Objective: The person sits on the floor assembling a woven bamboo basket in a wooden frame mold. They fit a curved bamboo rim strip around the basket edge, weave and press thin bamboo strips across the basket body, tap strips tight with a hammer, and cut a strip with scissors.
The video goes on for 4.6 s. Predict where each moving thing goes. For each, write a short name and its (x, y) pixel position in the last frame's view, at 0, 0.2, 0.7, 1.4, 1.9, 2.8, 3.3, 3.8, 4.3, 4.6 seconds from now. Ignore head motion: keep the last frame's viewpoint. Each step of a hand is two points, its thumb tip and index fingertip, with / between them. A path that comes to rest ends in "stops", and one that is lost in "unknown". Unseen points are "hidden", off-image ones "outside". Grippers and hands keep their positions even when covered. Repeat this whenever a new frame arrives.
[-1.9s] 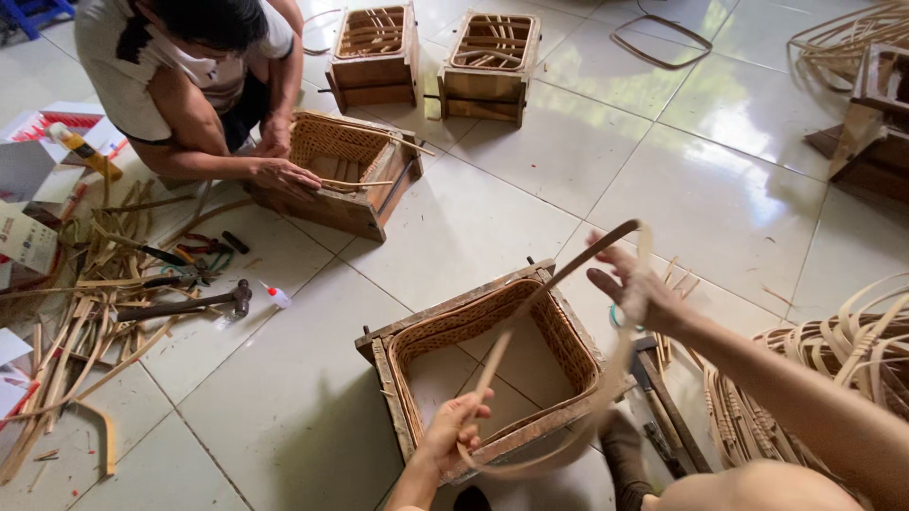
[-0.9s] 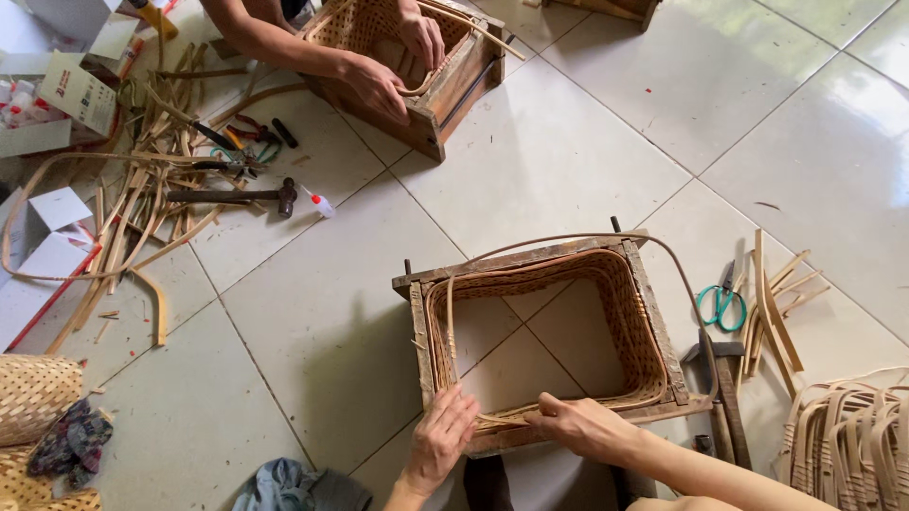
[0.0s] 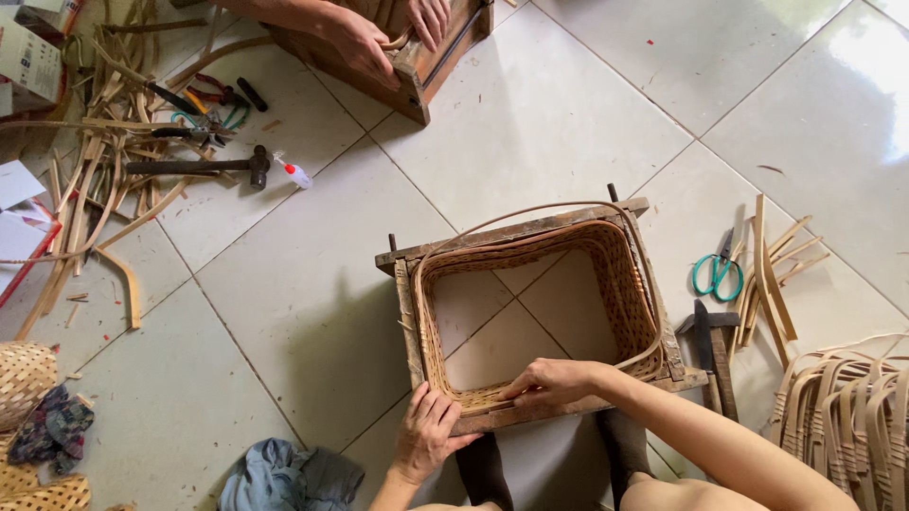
bamboo rim hoop: (540, 302) (542, 304) (530, 304) (527, 315) (528, 314) (525, 314) (528, 315) (531, 320) (535, 318) (525, 327)
right hand: (517, 407)/(499, 398) (532, 392)/(513, 376) (625, 258)/(638, 257) (638, 268)/(638, 271) (625, 293)/(644, 273) (516, 209)/(518, 215) (639, 403)/(626, 342) (655, 405)/(645, 374) (654, 395)/(651, 374) (644, 403)/(662, 387)

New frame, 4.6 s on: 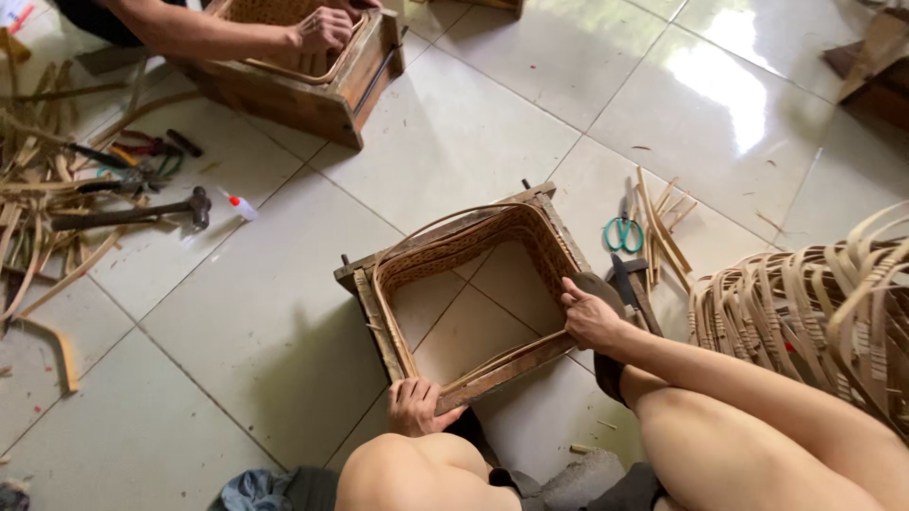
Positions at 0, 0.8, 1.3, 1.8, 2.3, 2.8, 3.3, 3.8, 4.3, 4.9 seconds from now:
left hand: (463, 392)/(441, 374) (460, 416)/(436, 398) (376, 316)/(363, 314) (379, 319)/(361, 320) (380, 315)/(361, 318) (454, 270)/(460, 241) (462, 267)/(465, 255) (462, 270)/(466, 255) (459, 262)/(465, 258) (467, 255)/(465, 256)
right hand: (582, 342)/(593, 325) (451, 224)/(436, 218) (465, 255)/(456, 249) (467, 267)/(461, 261) (469, 267)/(463, 261) (482, 303)/(464, 291) (385, 334)/(385, 315) (387, 334)/(386, 314) (451, 322)/(443, 308) (570, 267)/(573, 251)

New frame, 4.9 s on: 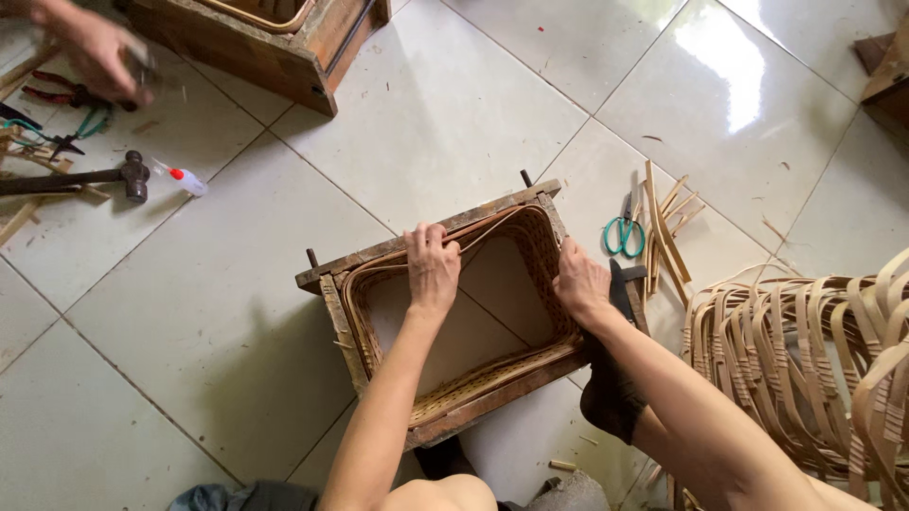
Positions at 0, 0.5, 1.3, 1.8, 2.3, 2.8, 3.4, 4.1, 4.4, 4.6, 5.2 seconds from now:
bamboo rim hoop: (460, 309) (461, 314) (465, 316) (472, 312) (470, 308) (467, 289) (470, 284) (469, 302) (470, 311) (467, 312) (470, 302)
left hand: (452, 254)/(450, 256) (457, 267)/(453, 266) (454, 251)/(453, 255) (453, 271)/(447, 269) (455, 272)/(443, 240) (471, 265)/(432, 233) (469, 256)/(433, 238) (473, 312)/(460, 286) (503, 386)/(502, 371) (520, 402)/(508, 365) (509, 419)/(509, 373)
right hand: (565, 273)/(570, 256) (560, 253)/(562, 255) (605, 358)/(580, 329) (538, 249)/(543, 210) (541, 260)/(528, 223) (477, 412)/(483, 397) (465, 390)/(474, 381) (534, 370)/(525, 347) (581, 370)/(588, 346) (584, 364)/(588, 347) (347, 360)/(366, 356)

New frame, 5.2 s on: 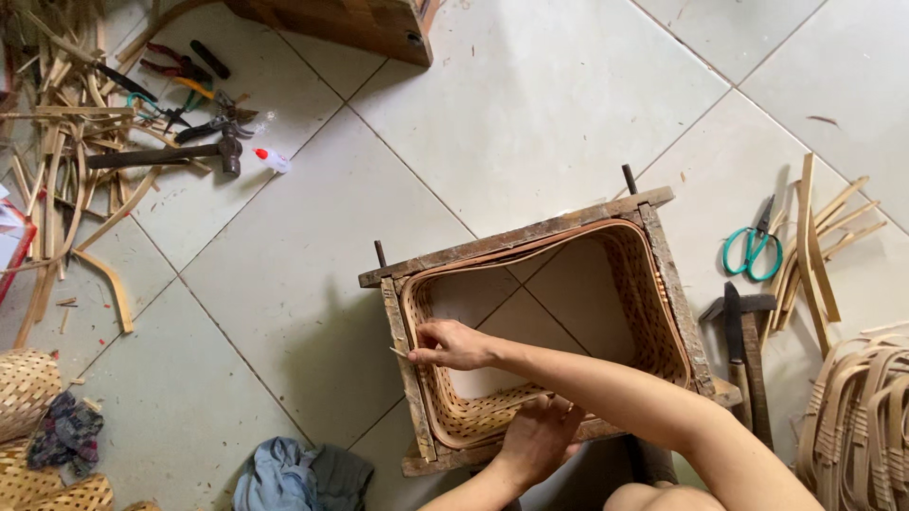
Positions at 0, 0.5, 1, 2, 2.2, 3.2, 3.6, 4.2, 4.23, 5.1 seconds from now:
bamboo rim hoop: (543, 334) (535, 333) (500, 298) (494, 317) (519, 378) stops
wooden frame mold with woven basket: (543, 334) (543, 334) (492, 299) (492, 312) (516, 374) stops
short bamboo strip: hidden hidden (833, 254) (811, 222) outside (557, 331) (593, 344) (587, 316) (585, 313) (561, 294)
left hand: (575, 448)/(582, 400) (576, 446)/(582, 404) (497, 410)/(524, 355) (538, 432)/(558, 397) (513, 435)/(533, 378) (632, 399)/(619, 354) (645, 385)/(645, 350) (633, 358)/(630, 349) (629, 354)/(625, 343) (602, 329)/(602, 338)
right hand: (407, 359)/(429, 353) (411, 361)/(421, 353) (742, 253)/(746, 245) (797, 229)/(793, 203) (854, 219)/(864, 205) (472, 277)/(480, 265) (531, 277)/(540, 268) (511, 243)/(517, 224) (509, 242)/(514, 220) (641, 209)/(636, 191)

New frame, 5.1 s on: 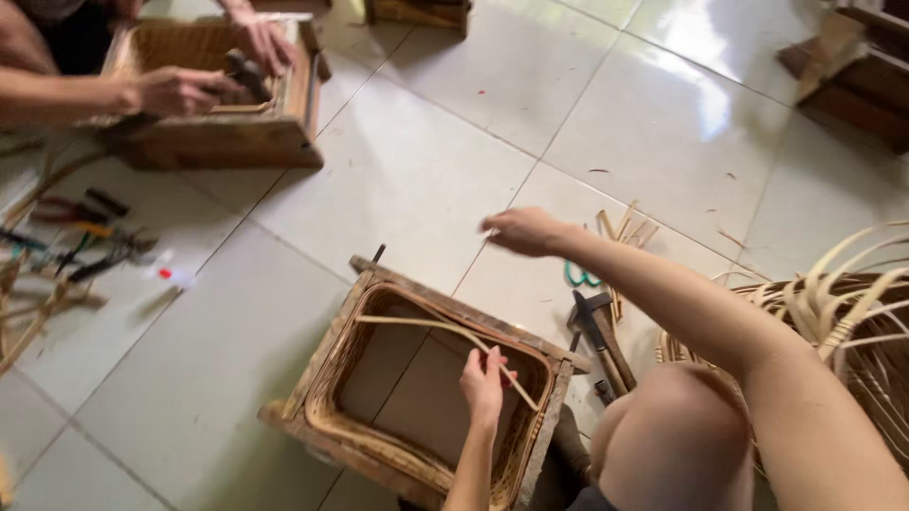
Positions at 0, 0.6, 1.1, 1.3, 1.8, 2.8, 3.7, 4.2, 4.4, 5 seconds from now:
short bamboo strip: (457, 331) (453, 341) (456, 333) (456, 329) (390, 314) (405, 278) stops
short bamboo strip: hidden (614, 277) (616, 253) (639, 226) (457, 360) (423, 368) (419, 381) (417, 330) stops
left hand: (494, 350)/(498, 358) (434, 325)/(435, 336) (433, 319)/(436, 321) (432, 305)/(438, 306) (438, 304)/(439, 295) (504, 402)/(500, 390) (471, 388)/(458, 373) (385, 386)/(376, 377) (389, 384)/(376, 369) (196, 444)/(148, 424)
right hand: (486, 247)/(481, 237) (606, 323)/(619, 314) (634, 260)/(640, 262) (686, 163)/(676, 164) (389, 312)/(381, 309) (362, 334)/(382, 335) (347, 348)/(349, 345) (475, 477)/(476, 467) (481, 476)/(477, 462) (473, 331)/(456, 307)

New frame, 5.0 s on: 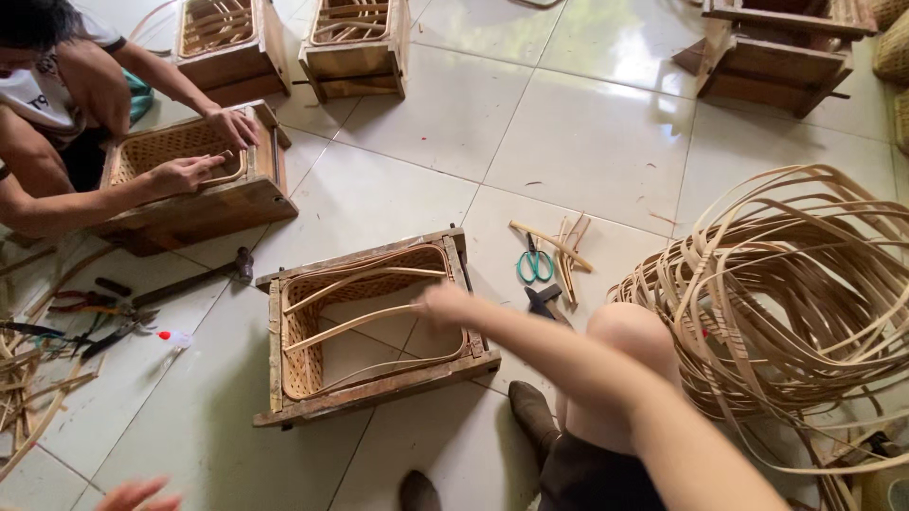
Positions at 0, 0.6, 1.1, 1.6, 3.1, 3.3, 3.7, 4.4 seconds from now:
square-headed hammer with wooden handle: (558, 312) (558, 312) (558, 312) (558, 312) (526, 362) (520, 339) (377, 298) (314, 357)
knife with dark blade: (540, 305) (540, 305) (553, 333) (553, 324) (480, 313) (480, 313) (480, 313) hidden
left hand: (193, 453)/(153, 444) (395, 401)/(391, 357) (427, 421)/(413, 379) (431, 440)/(415, 395) (443, 419)/(424, 382) (444, 416)/(424, 382) (449, 406)/(426, 375) (450, 403)/(428, 373)
right hand: (433, 331)/(416, 315) (543, 341)/(556, 319) (558, 363)/(566, 341) (554, 336)/(569, 324) (529, 381)/(525, 361) (521, 355)/(520, 339) (392, 313)/(384, 298) (336, 366)/(338, 358)

